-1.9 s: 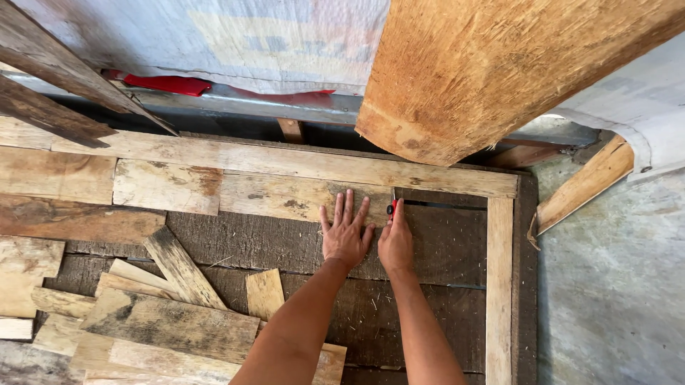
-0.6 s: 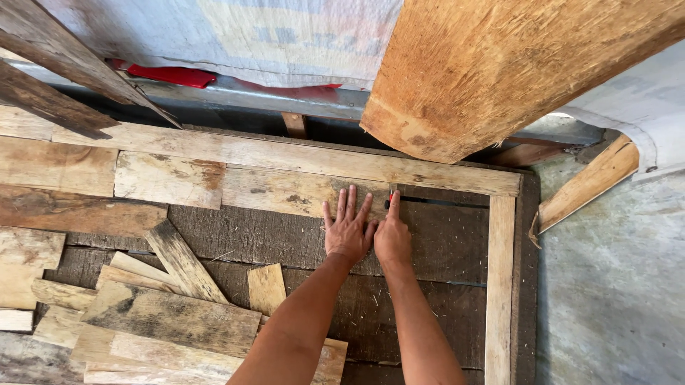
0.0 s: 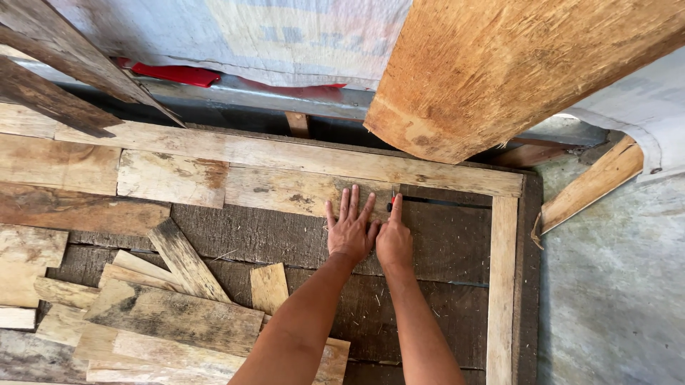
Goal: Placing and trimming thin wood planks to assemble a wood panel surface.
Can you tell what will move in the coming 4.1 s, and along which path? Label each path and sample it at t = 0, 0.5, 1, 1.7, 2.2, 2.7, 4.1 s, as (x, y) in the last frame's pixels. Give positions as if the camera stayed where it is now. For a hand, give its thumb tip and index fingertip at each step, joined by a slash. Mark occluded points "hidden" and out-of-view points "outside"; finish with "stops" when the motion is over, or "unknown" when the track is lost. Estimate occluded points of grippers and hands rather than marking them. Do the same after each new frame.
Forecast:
red utility knife: (394, 206) (392, 213) (390, 232) (398, 231) (395, 206) (395, 204) (391, 224)
right hand: (386, 222)/(403, 194) (385, 228)/(403, 202) (384, 245)/(401, 219) (393, 244)/(408, 220) (391, 218)/(403, 191) (390, 217)/(403, 191) (387, 240)/(401, 210)

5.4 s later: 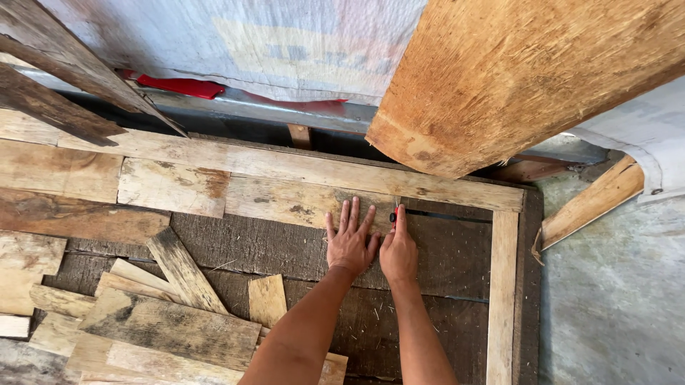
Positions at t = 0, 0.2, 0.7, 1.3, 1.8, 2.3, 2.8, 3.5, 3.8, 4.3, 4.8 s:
red utility knife: (396, 217) (395, 217) (395, 214) (397, 251) (399, 216) stops
right hand: (391, 230)/(405, 205) (391, 229)/(406, 204) (390, 226)/(406, 200) (393, 269)/(404, 240) (394, 231)/(408, 203) stops

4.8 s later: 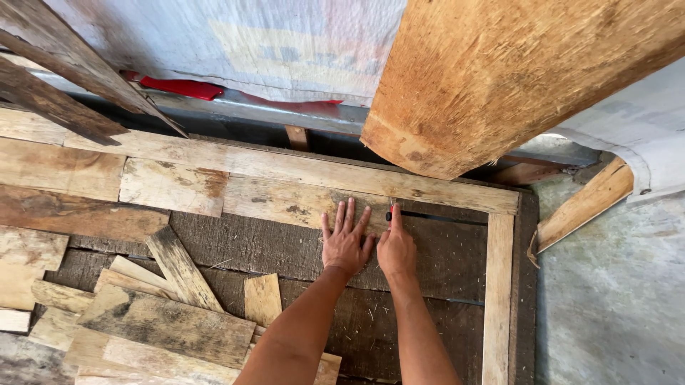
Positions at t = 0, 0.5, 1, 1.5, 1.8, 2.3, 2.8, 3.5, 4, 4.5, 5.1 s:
red utility knife: (392, 216) (391, 215) (388, 252) (395, 242) (396, 222) (396, 220) (396, 221) (395, 216) (392, 231) (402, 240) (396, 219)
right hand: (387, 231)/(401, 203) (385, 228)/(399, 201) (385, 267)/(397, 237) (392, 256)/(404, 229) (393, 234)/(407, 207) (393, 233)/(407, 207) (393, 233)/(407, 206) (392, 229)/(404, 202) (387, 244)/(399, 217) (398, 254)/(411, 227) (392, 230)/(404, 203)

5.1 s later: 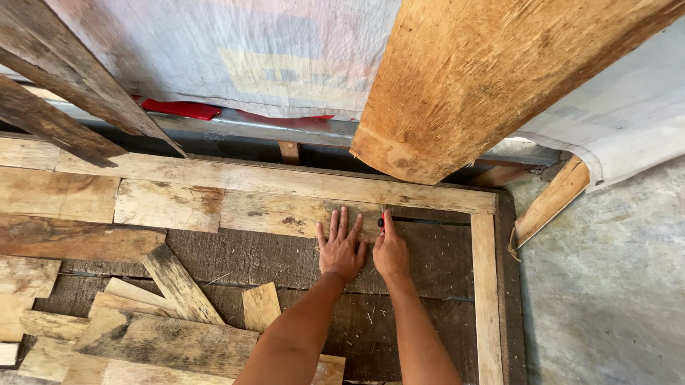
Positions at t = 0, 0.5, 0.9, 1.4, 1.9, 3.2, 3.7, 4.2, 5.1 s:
red utility knife: (383, 224) (381, 220) (385, 250) (384, 224) (384, 223) (382, 226) (390, 239) (383, 225) (383, 225)
right hand: (380, 234)/(390, 208) (378, 232)/(388, 207) (382, 264)/(390, 237) (382, 235)/(393, 210) (381, 236)/(392, 210) (381, 239)/(390, 216) (387, 252)/(397, 227) (381, 237)/(392, 212) (381, 236)/(392, 212)

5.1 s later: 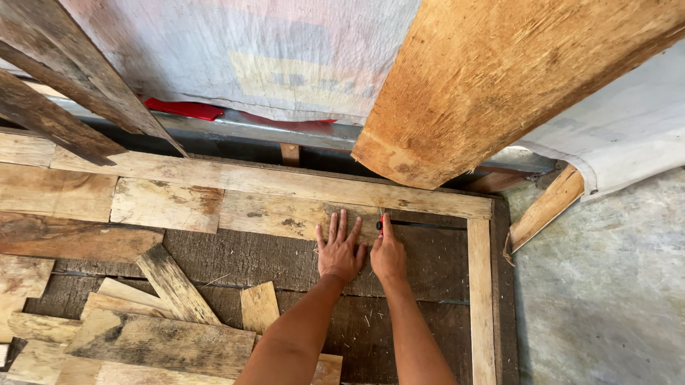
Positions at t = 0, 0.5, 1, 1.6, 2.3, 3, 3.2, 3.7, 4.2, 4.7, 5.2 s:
red utility knife: (381, 226) (381, 225) (380, 225) (387, 256) (380, 226) (380, 225) (380, 225) (379, 224) (378, 271) (382, 226) (381, 225)
right hand: (379, 236)/(390, 213) (380, 236)/(391, 212) (378, 234)/(387, 210) (384, 267)/(395, 242) (379, 236)/(390, 212) (378, 235)/(390, 210) (379, 235)/(390, 212) (377, 234)/(386, 210) (376, 283)/(385, 255) (379, 236)/(391, 212) (379, 237)/(391, 213)

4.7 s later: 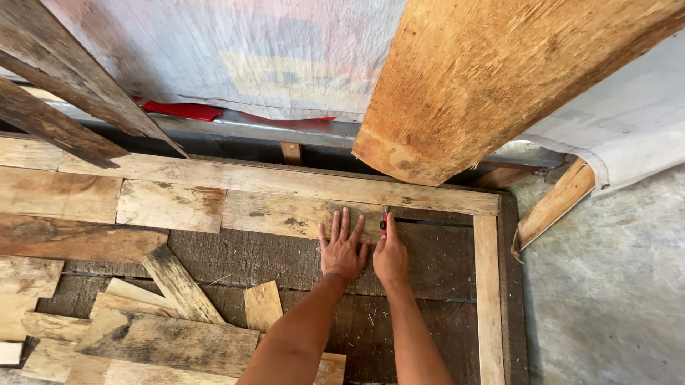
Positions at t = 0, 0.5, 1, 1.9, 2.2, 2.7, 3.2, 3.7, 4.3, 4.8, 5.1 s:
red utility knife: (385, 226) (385, 225) (383, 228) (406, 257) hidden hidden hidden (404, 262) (390, 230) stops
right hand: (383, 236)/(394, 211) (382, 237)/(395, 212) (378, 240)/(390, 214) (404, 261)/(420, 249) (385, 219)/(393, 217) (380, 218)/(391, 221) (381, 220)/(392, 222) (395, 273)/(414, 263) (390, 239)/(399, 224) (386, 239)/(394, 222) (385, 237)/(394, 218)

